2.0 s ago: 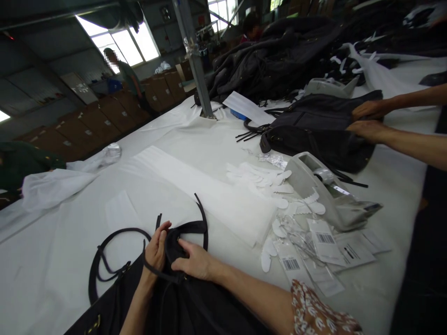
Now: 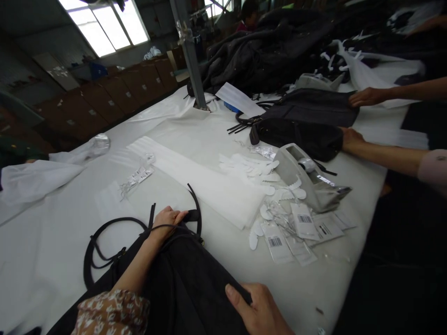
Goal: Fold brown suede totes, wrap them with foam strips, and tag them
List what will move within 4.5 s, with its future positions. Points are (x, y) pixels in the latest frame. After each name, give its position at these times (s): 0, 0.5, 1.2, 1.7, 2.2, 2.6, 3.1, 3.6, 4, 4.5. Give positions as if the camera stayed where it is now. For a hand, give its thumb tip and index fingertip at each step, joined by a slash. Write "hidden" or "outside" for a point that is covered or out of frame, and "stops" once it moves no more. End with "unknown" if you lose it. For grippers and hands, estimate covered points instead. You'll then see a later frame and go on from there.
dark brown suede tote bag: (168, 293) (177, 295) (168, 300) (137, 333) outside outside outside outside outside outside
left hand: (185, 211)/(180, 220) (184, 212)/(180, 221) (177, 213)/(178, 211) (199, 291)/(194, 258) (205, 284)/(199, 254) (215, 271)/(199, 248) (211, 287)/(191, 252) (218, 281)/(197, 252) outside/(214, 299) outside/(222, 299)
right hand: (226, 284)/(239, 315) outside/(239, 297) (213, 278)/(206, 285) (212, 289)/(205, 284) (211, 285)/(204, 277) (215, 288)/(203, 272) (206, 275)/(200, 260) (216, 291)/(212, 253) (213, 291)/(209, 258) outside/(223, 272)

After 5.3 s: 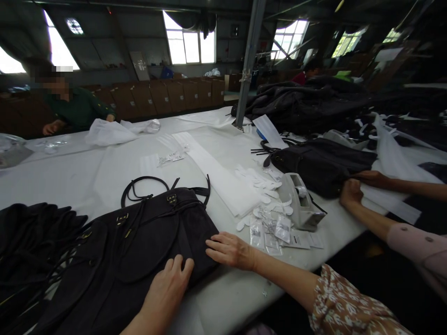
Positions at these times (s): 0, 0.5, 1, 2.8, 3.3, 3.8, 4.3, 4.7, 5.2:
dark brown suede tote bag: (140, 259) (150, 243) (159, 230) (143, 252) (128, 247) (95, 234) (94, 214) (107, 215) (112, 214)
right hand: (216, 253)/(209, 256) (231, 239)/(225, 224) (222, 241)/(216, 229) (196, 269)/(173, 272) (114, 250)/(119, 240) (57, 249)/(78, 244) (67, 226)/(82, 230) (77, 222)/(88, 226) (79, 221)/(86, 225)

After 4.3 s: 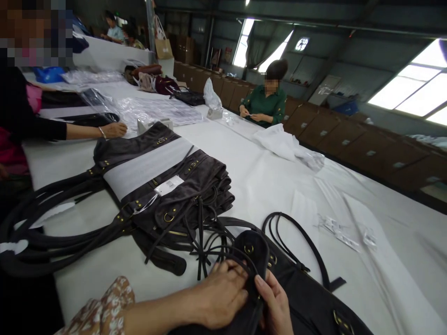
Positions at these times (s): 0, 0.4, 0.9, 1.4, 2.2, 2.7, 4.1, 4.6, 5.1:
dark brown suede tote bag: (290, 298) (287, 301) (288, 302) (288, 301) (290, 320) (294, 327) (272, 308) (265, 293) (265, 303)
left hand: (245, 288)/(252, 275) (245, 254)/(244, 251) (245, 242)/(244, 239) (251, 236)/(254, 243) (205, 277)/(215, 261) (230, 278)/(234, 268) unknown
right hand: (257, 273)/(252, 279) (256, 265)/(249, 268) (257, 265)/(247, 261) (254, 263)/(247, 259) (260, 265)/(259, 281) (261, 266)/(259, 285) (263, 262)/(243, 264) (249, 249)/(247, 241) (236, 234)/(237, 233)

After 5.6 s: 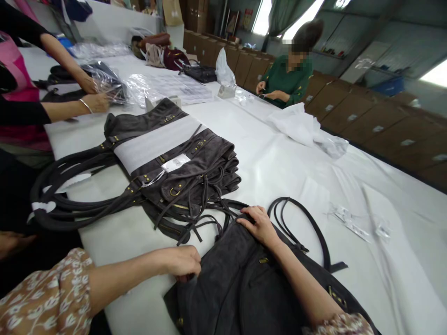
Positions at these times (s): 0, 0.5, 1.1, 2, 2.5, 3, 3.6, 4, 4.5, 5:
dark brown suede tote bag: (269, 288) (287, 316) (285, 322) outside (252, 315) (245, 313) (251, 320) outside outside outside
left hand: (197, 274)/(195, 276) (203, 267)/(196, 269) (252, 225)/(251, 219) (225, 270)/(227, 268) (197, 260)/(220, 267) (205, 255)/(216, 261) (207, 255)/(225, 260) (184, 277)/(227, 269) (192, 277)/(225, 270) outside/(194, 322)
right hand: (239, 219)/(241, 212) (221, 253)/(231, 229) (221, 253)/(232, 229) (190, 325)/(199, 287) (197, 327)/(195, 290) outside/(195, 302) (167, 320)/(167, 291) outside/(212, 295) outside/(196, 298) outside

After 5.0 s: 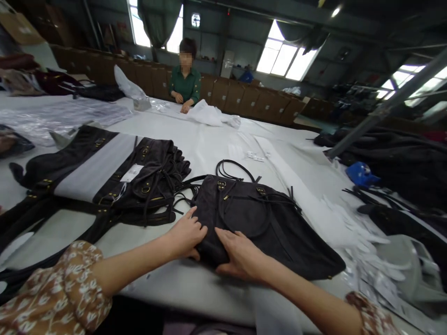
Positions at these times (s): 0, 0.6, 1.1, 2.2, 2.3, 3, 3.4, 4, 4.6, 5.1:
dark brown suede tote bag: (255, 228) (256, 229) (252, 229) (262, 232) (262, 234) (275, 224) (291, 214) (288, 220) (275, 213) (272, 210)
left hand: (202, 259)/(204, 234) (198, 240)/(211, 235) (193, 244)/(212, 241) (189, 272)/(222, 252) (189, 273)/(220, 251) (324, 236)/(328, 226) (318, 255)/(330, 259) (320, 253)/(330, 242) (300, 239)/(302, 220) (296, 240)/(301, 222)
right hand: (219, 272)/(215, 232) (246, 246)/(239, 247) (294, 270)/(278, 255) (268, 286)/(258, 253) (261, 283)/(250, 252) (268, 272)/(262, 264) (393, 272)/(369, 260) (308, 241)/(303, 237) (297, 217)/(290, 209) (291, 214)/(286, 203)

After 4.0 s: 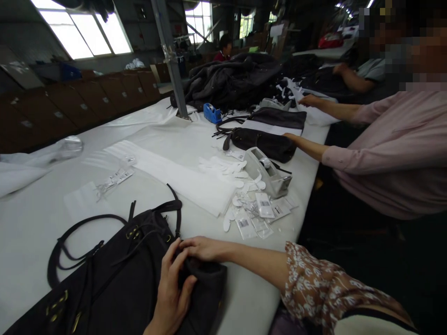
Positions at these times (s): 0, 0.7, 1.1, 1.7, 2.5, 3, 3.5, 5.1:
dark brown suede tote bag: (126, 290) (124, 278) (128, 266) (110, 299) outside outside outside outside
left hand: (190, 271)/(187, 251) (178, 261)/(162, 241) (181, 260)/(166, 242) (188, 257)/(179, 235) (208, 301)/(197, 258) (212, 308)/(202, 261) (203, 327)/(191, 265) unknown
right hand: (184, 254)/(180, 253) (169, 227)/(158, 225) (166, 225)/(157, 215) unknown

